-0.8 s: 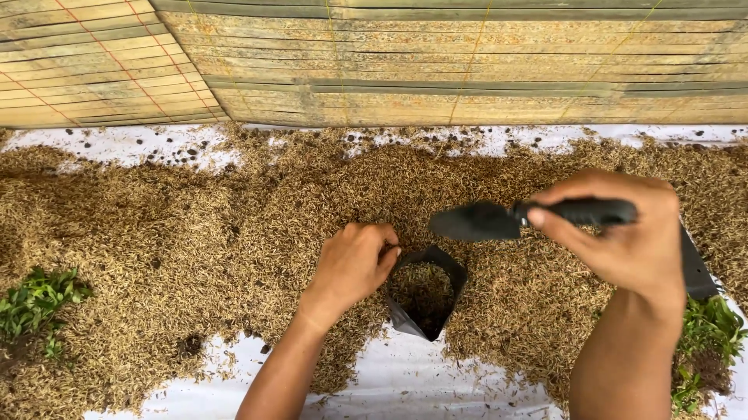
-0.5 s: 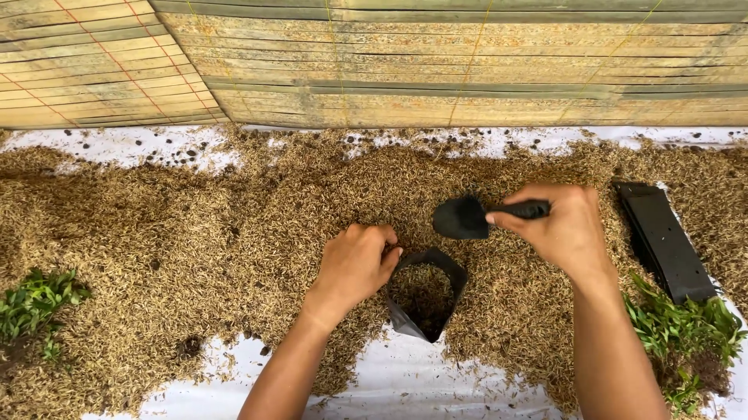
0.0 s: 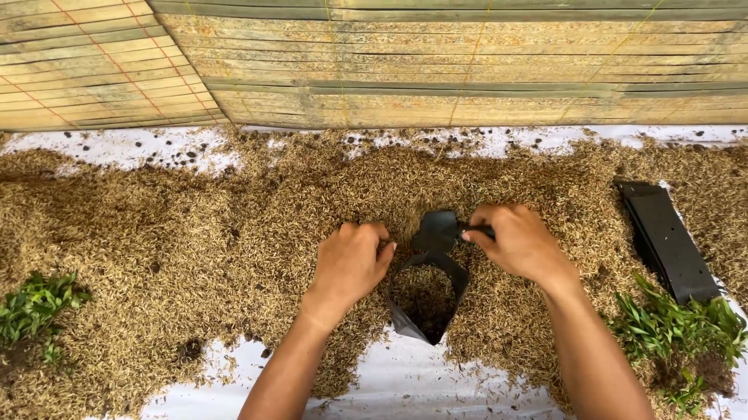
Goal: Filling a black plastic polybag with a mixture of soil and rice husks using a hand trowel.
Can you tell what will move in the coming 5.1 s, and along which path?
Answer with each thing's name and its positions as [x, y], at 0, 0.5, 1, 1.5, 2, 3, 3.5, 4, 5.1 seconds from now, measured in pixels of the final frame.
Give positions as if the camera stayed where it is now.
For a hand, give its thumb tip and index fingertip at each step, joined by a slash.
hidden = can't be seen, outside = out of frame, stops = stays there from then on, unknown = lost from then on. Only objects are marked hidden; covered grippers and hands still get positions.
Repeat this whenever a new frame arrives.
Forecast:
black hand trowel: [450, 230] [449, 225] [451, 222] [491, 254] [499, 273] [480, 230] [440, 224] [483, 230] [467, 245]
left hand: [384, 247]/[381, 240] [383, 245]/[379, 240] [373, 240]/[373, 236] [371, 231]/[371, 241] [379, 236]/[379, 247] [375, 239]/[376, 245] stops
right hand: [475, 235]/[472, 231] [470, 230]/[464, 225] [478, 229]/[470, 225] [523, 257]/[513, 253] [534, 280]/[526, 273] [510, 232]/[506, 230] [459, 230]/[457, 225] [514, 237]/[509, 230] [494, 248]/[489, 241]

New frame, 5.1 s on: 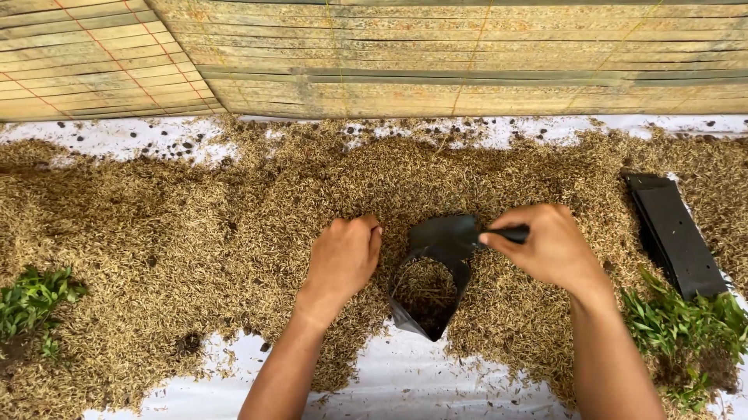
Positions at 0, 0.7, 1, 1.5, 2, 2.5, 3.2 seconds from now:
black hand trowel: [467, 237] [433, 220] [424, 224] [453, 209] [501, 248] [507, 252] [557, 218]
left hand: [369, 229]/[374, 239] [363, 226]/[370, 222] [360, 223]/[370, 215] [377, 214]/[403, 197] [377, 215]/[394, 197] [393, 221]/[404, 212] [396, 207]/[426, 209]
right hand: [495, 240]/[490, 233] [454, 228]/[455, 221] [441, 231]/[443, 224] [482, 218]/[481, 213] [529, 254]/[525, 243] [539, 260]/[539, 242] [532, 235]/[529, 228]

